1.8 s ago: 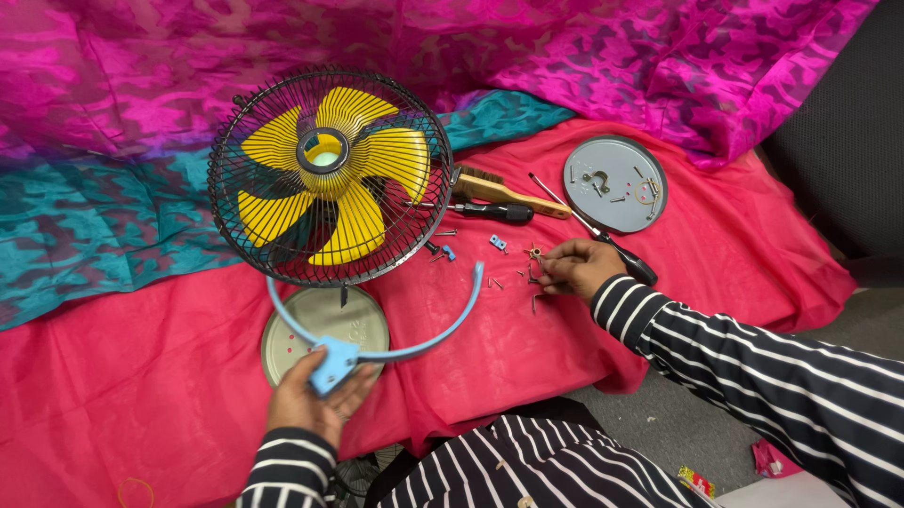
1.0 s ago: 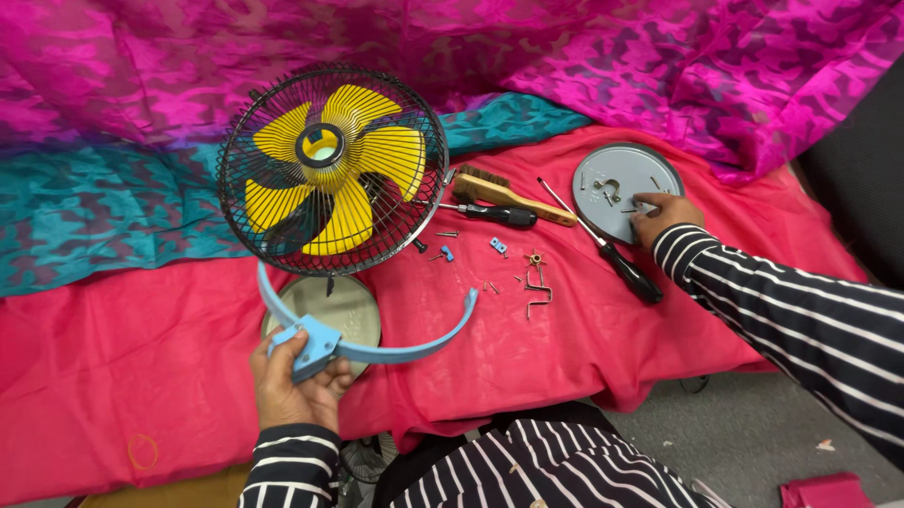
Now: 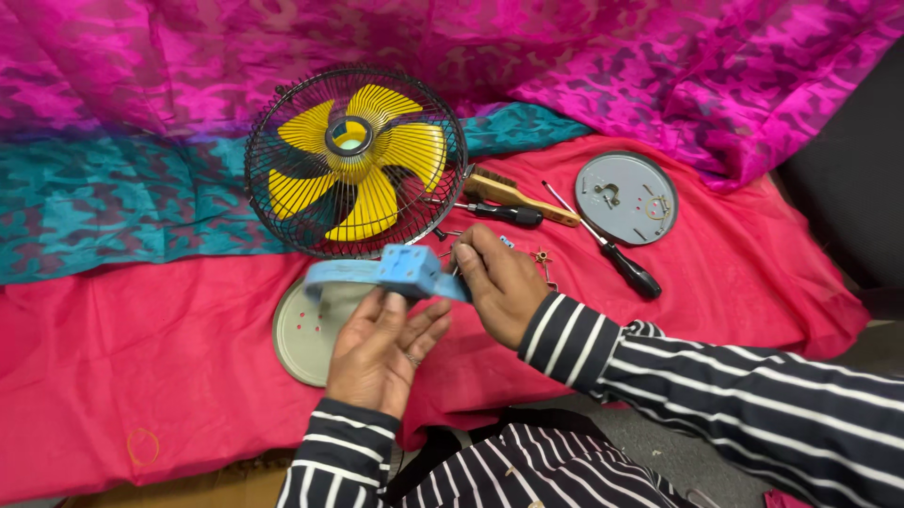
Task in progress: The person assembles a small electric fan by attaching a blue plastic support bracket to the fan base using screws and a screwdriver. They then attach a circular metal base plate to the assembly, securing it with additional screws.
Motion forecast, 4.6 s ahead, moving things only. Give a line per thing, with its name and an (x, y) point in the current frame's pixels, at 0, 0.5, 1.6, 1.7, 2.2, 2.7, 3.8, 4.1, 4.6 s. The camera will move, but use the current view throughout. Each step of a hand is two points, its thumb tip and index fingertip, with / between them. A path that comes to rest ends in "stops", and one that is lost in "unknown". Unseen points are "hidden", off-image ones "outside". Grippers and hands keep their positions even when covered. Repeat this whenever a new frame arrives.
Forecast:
blue curved plastic support bracket: (408, 272) (488, 228) (525, 248) (530, 246) (537, 236) (520, 184) (482, 188) stops
small metal screw: hidden hidden (549, 219) (545, 220) hidden hidden (502, 193) (500, 196) (495, 197)
left hand: (391, 302)/(407, 285) (445, 266)/(424, 202) (511, 281)/(496, 240) (511, 277)/(501, 244) (523, 256)/(515, 238) (520, 219)/(488, 188) (471, 211)/(477, 217) stops
right hand: (464, 253)/(463, 263) (506, 201)/(495, 222) (566, 221)/(557, 210) (563, 222)/(555, 210) (549, 222)/(545, 206) (607, 171)/(601, 182) (514, 201)/(507, 189) (510, 204)/(506, 189) (504, 214)/(504, 192)

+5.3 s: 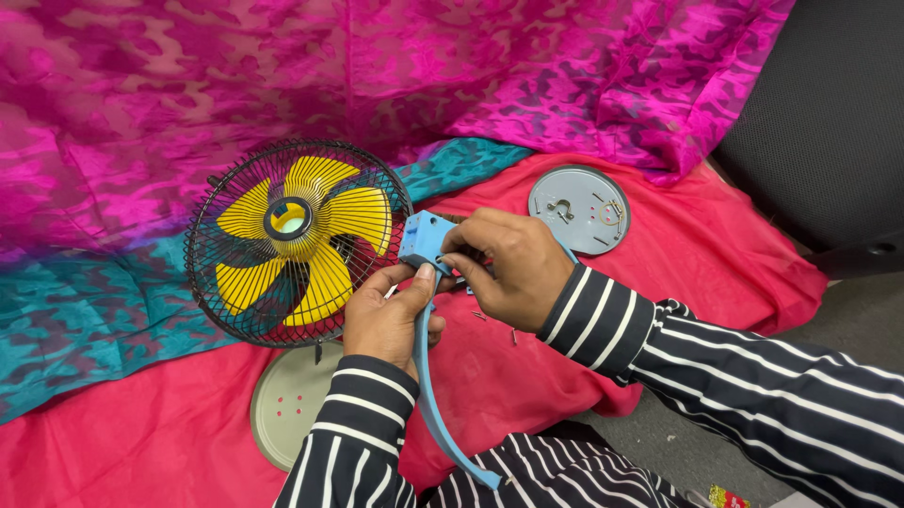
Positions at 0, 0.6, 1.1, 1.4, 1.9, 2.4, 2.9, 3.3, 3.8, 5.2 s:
blue curved plastic support bracket: (427, 241) (427, 241) (444, 240) (441, 247) (444, 247) (425, 259) (412, 276) (399, 323) (389, 336) (477, 254)
black-handled screwdriver with hex collar: (447, 248) (447, 248) (447, 248) (447, 248) (447, 248) (447, 248) (447, 248) (473, 284) (488, 280) (648, 232)
left hand: (428, 270)/(428, 269) (430, 265)/(425, 267) (453, 266)/(440, 266) (444, 268)/(438, 270) (453, 266)/(440, 278) (433, 275)/(418, 286) (423, 292)/(405, 300) (413, 334)/(391, 348) (402, 356)/(385, 352) (477, 267)/(476, 276)
right hand: (451, 263)/(452, 250) (448, 271)/(455, 262) (461, 256)/(470, 263) (458, 251)/(473, 260) (451, 250)/(476, 270) (588, 263)/(604, 245) (525, 281)/(514, 248) (504, 316)/(483, 275) (517, 299)/(504, 272) (646, 243)/(630, 224)

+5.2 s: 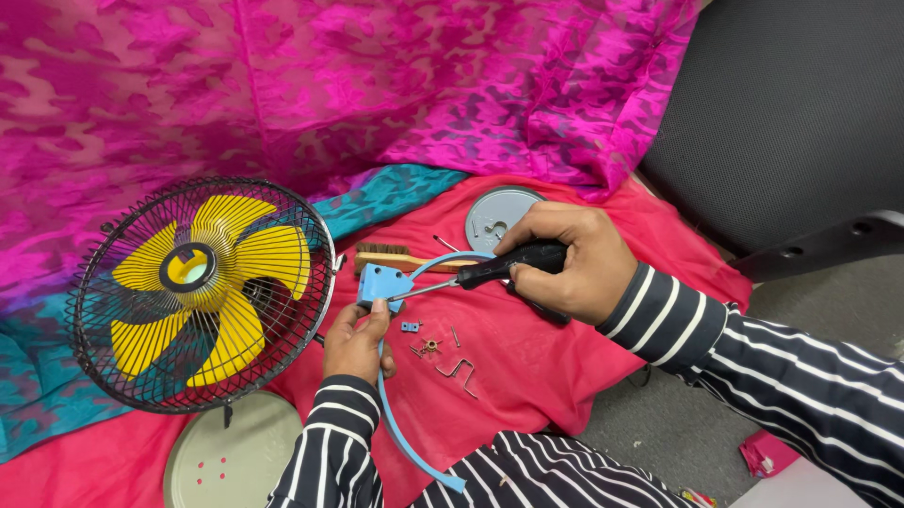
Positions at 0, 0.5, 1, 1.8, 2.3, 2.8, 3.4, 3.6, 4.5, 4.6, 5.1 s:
black-handled screwdriver with hex collar: (480, 274) (484, 266) (484, 263) (490, 264) (489, 266) (489, 265) (493, 256) (491, 249) (479, 251) (480, 251) (473, 256)
left hand: (383, 300)/(386, 309) (386, 295)/(382, 299) (380, 296)/(383, 302) (375, 287)/(382, 296) (373, 284)/(386, 296) (372, 287)/(392, 302) (385, 289)/(386, 297) (392, 290)/(388, 294) (392, 294)/(383, 296) (393, 294)/(383, 297) (385, 293)/(376, 295)
right hand: (521, 273)/(507, 254) (530, 269)/(513, 247) (527, 268)/(512, 248) (533, 269)/(516, 252) (529, 273)/(513, 253) (531, 273)/(514, 255) (526, 270)/(504, 245) (515, 262)/(516, 227) (483, 240)/(496, 223) (490, 237)/(507, 223) (497, 276)/(495, 236)

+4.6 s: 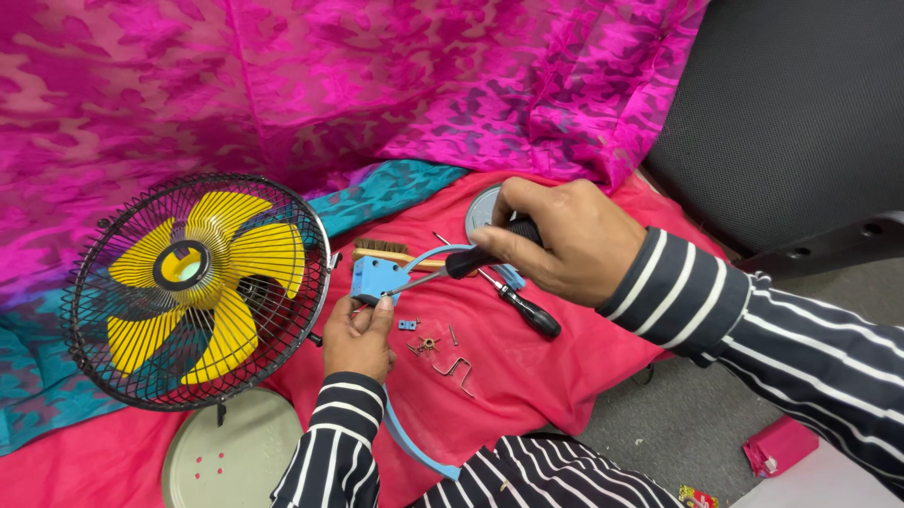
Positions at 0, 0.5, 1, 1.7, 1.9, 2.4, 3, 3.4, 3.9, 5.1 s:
blue curved plastic support bracket: (380, 279) (374, 279) (377, 276) (383, 268) (374, 266) (347, 277) (332, 277) (335, 277) (339, 272) (331, 258)
black-handled screwdriver with hex collar: (466, 261) (452, 272) (463, 260) (490, 249) (492, 261) (461, 285) (448, 284) (446, 288) (445, 290) (466, 295)
left hand: (388, 299)/(379, 301) (380, 298)/(371, 300) (383, 297)/(376, 297) (394, 292)/(379, 281) (388, 289)/(372, 283) (361, 300)/(339, 296) (349, 305)/(325, 300) (352, 306)/(325, 302) (356, 302)/(327, 292) (349, 280)/(322, 282)
right hand: (482, 244)/(500, 229) (486, 285)/(484, 244) (482, 252)/(498, 231) (509, 241)/(534, 216) (521, 300)/(535, 227) (494, 299)/(499, 267) (469, 304)/(482, 277) (469, 298)/(471, 261) (442, 286)/(470, 260) (473, 300)/(482, 304)

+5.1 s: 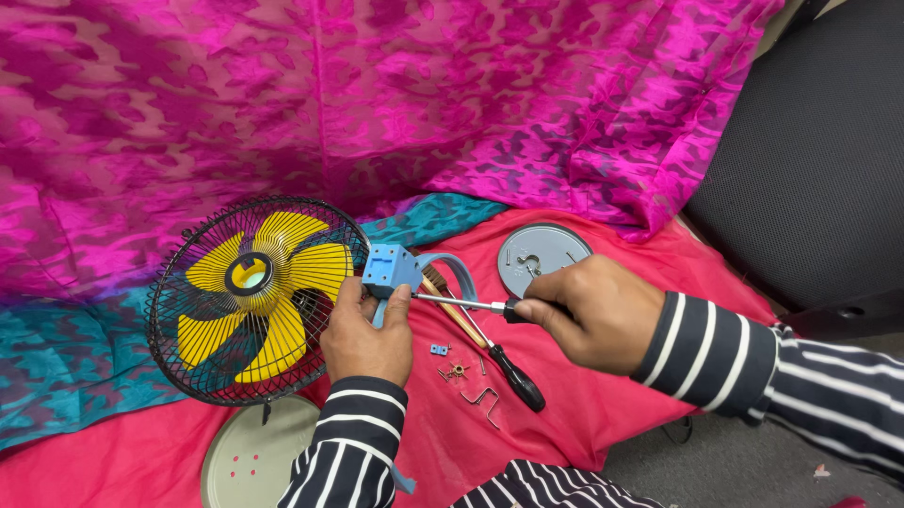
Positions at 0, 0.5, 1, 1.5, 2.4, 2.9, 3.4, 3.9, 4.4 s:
blue curved plastic support bracket: (391, 270) (405, 264) (407, 244) (382, 263) (387, 246) stops
black-handled screwdriver with hex collar: (513, 309) (526, 298) (522, 311) (497, 301) (497, 315) (499, 310) (497, 298) (502, 291) (495, 281)
left hand: (405, 290)/(381, 291) (413, 288)/(386, 284) (415, 269)/(387, 259) (392, 292)/(366, 275) (394, 279)/(374, 255) (393, 282)/(361, 273) (398, 280)/(366, 274) stops
right hand: (519, 313)/(527, 318) (539, 317)/(544, 296) (518, 279)/(534, 342) (508, 312)/(514, 298) (506, 329)/(510, 324) (513, 334)/(513, 326) (516, 322)/(522, 304) (527, 309)/(534, 289) (527, 301)/(537, 280)

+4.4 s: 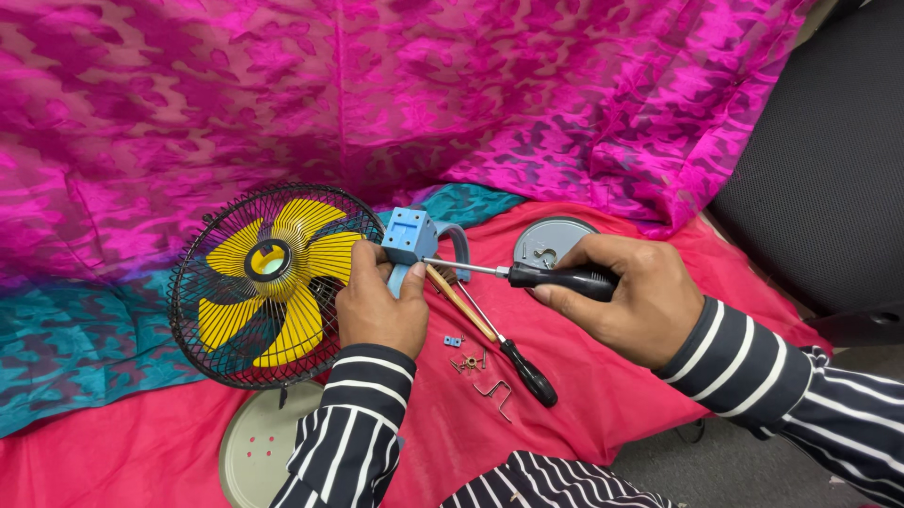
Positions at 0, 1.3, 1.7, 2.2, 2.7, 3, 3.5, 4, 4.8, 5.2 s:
blue curved plastic support bracket: (410, 237) (406, 244) (407, 245) (403, 242) (415, 245) (422, 243) (416, 244) (416, 248) (426, 250) (383, 235)
black-handled screwdriver with hex collar: (520, 275) (518, 263) (520, 266) (517, 264) (523, 284) (529, 305) (523, 299) (520, 310) (521, 310) (494, 304)
left hand: (419, 266)/(388, 257) (417, 275)/(383, 266) (417, 276)/(384, 268) (415, 274)/(382, 266) (421, 275)/(391, 264) (424, 276)/(397, 263) (418, 275)/(391, 259) (420, 282)/(394, 264) (425, 286)/(399, 271) (393, 262)/(366, 245)
right hand: (553, 297)/(564, 276) (583, 260)/(585, 256) (577, 238)/(565, 240) (565, 279)/(577, 245) (546, 301)/(557, 281) (552, 282)/(555, 316) (534, 288)/(537, 327) (524, 321)/(537, 325) (508, 312)/(548, 338) (502, 298)/(532, 349)

